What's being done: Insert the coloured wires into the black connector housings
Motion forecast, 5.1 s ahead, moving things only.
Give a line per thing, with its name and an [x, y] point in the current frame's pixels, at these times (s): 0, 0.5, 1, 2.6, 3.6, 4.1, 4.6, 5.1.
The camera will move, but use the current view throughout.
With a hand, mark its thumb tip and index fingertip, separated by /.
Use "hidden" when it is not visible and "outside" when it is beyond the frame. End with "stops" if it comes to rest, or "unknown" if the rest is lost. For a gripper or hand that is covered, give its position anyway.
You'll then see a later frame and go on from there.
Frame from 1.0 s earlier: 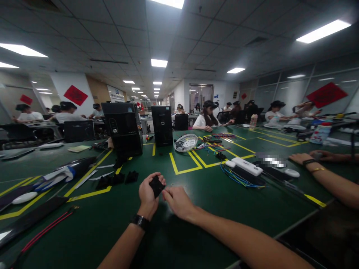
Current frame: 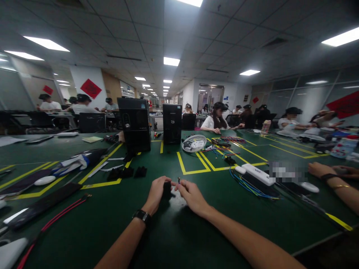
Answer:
black connector housing: [167, 190] [166, 193] [152, 172] [149, 171] stops
black connector housing: [229, 161] [229, 161] [229, 161] [195, 162] [172, 182] [166, 177] [172, 179] [171, 180]
blue wire: [179, 181] hidden hidden [106, 209] stops
blue wire: hidden hidden hidden hidden [225, 158] [208, 189] stops
left hand: [167, 176]/[170, 179] [166, 176]/[170, 174] [167, 180]/[173, 173] [175, 174]/[176, 173] [169, 174]/[172, 173] [161, 171]/[164, 169] [166, 173]/[169, 169] [167, 175]/[168, 171]
right hand: [177, 184]/[176, 191] [167, 203]/[166, 183] [150, 174]/[149, 168] [193, 166]/[194, 162] [226, 161]/[228, 162] [180, 184]/[181, 192] [179, 189]/[185, 200] [179, 190]/[185, 201]

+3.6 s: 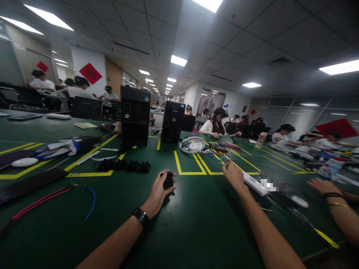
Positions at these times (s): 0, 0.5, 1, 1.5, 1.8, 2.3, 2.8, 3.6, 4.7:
black connector housing: [168, 181] [162, 175] [168, 177] [167, 179] [167, 180] [167, 184] [167, 185] [168, 187] [158, 184]
blue wire: [223, 164] [207, 192] [205, 192] [205, 192] [208, 193] [207, 194] [208, 195] [213, 195] [201, 198]
left hand: [168, 172]/[170, 171] [159, 168]/[162, 166] [164, 171]/[168, 167] [165, 172]/[166, 169] [164, 172]/[169, 171] [166, 177]/[174, 171] [166, 173]/[171, 174] [171, 177]/[176, 179] [161, 174]/[159, 166]
right hand: [224, 166]/[226, 168] [177, 183]/[177, 192] [175, 188]/[181, 201] [176, 190]/[181, 202] [175, 192]/[175, 202] [175, 186]/[178, 201] [174, 186]/[179, 204] [173, 192]/[180, 208] [168, 200]/[168, 203]

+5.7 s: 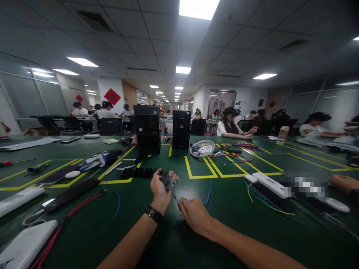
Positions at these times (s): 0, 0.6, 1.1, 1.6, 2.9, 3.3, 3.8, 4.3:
black connector housing: [158, 174] [158, 174] [158, 174] [158, 174] [158, 174] [170, 173] [213, 172] [213, 172]
black connector housing: [167, 181] [177, 193] [176, 174] [170, 174] [159, 173] [176, 174] [221, 173] [223, 174]
row of black connector housings: [137, 173] [137, 173] [137, 173] [143, 173] [143, 172] [162, 172] [204, 172] [203, 172]
blue wire: [208, 196] [203, 184] [110, 216] stops
left hand: [163, 172]/[161, 168] [169, 175]/[176, 180] [149, 158]/[150, 155] [130, 177]/[135, 171] [136, 172]/[140, 166] [153, 174]/[157, 170] [191, 172]/[191, 162] [188, 184]/[186, 175]
right hand: [180, 202]/[181, 209] [177, 199]/[175, 186] [177, 177]/[178, 173] [171, 175]/[173, 170] [162, 174]/[157, 166] [178, 176]/[174, 169] [227, 174]/[222, 168] [248, 183]/[249, 184]

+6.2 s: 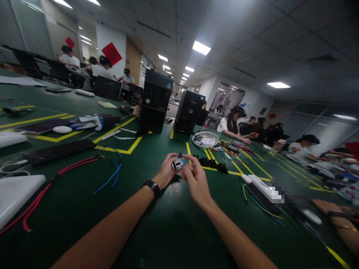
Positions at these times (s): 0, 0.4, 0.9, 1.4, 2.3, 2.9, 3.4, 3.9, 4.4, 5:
left hand: [178, 158]/[177, 156] [175, 156]/[174, 153] [178, 158]/[177, 155] [183, 159]/[179, 157] [184, 162]/[180, 159] [183, 158]/[181, 158] [180, 156]/[183, 158] stops

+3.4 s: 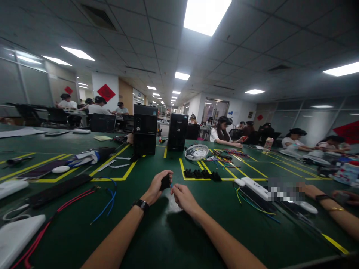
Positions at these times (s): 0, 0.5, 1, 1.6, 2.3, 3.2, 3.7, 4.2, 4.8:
black connector housing: [165, 182] [166, 183] [166, 181] [166, 181] [152, 177] [136, 171] [128, 171] stops
blue wire: [171, 187] [171, 186] [171, 183] [173, 182] [172, 180] [173, 180] [150, 205] [105, 195] [93, 197]
yellow-green wire: [250, 203] [250, 203] [250, 203] [250, 203] [250, 203] [250, 203] [250, 203] [250, 203] [238, 188]
left hand: [168, 172]/[172, 174] [167, 174]/[171, 169] [167, 173]/[169, 168] [166, 173]/[167, 167] [150, 170]/[151, 167] [143, 169]/[142, 165] [133, 167]/[135, 162] [144, 171]/[149, 165] [194, 176]/[191, 172]
right hand: [172, 188]/[171, 194] [174, 185]/[173, 194] [171, 186]/[166, 194] [175, 184]/[171, 193] [173, 187]/[169, 195] [177, 194]/[168, 186] [147, 191]/[143, 187] [103, 199]/[95, 191] [234, 191]/[237, 189]

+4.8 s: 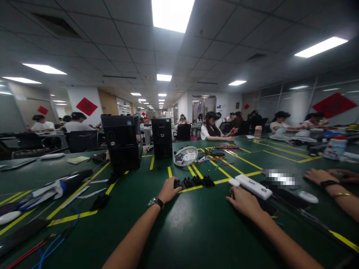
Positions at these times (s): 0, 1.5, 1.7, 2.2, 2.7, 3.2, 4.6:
black connector housing: [178, 184] [150, 200] [150, 199] [150, 199] [151, 201] [148, 200] [147, 201]
yellow-green wire: [232, 194] [148, 208] [149, 208] [149, 205] [150, 206] [143, 212] [139, 223]
left hand: [183, 188]/[180, 182] [157, 206]/[150, 185] [155, 206]/[151, 186] [153, 204]/[152, 188] [152, 202]/[153, 190] [153, 197]/[153, 193] [154, 198]/[151, 192]
right hand: [230, 196]/[232, 193] [162, 209]/[160, 206] [162, 208]/[161, 204] [163, 208]/[161, 204] [163, 208]/[161, 204] [156, 214]/[153, 218] [155, 216]/[152, 224]

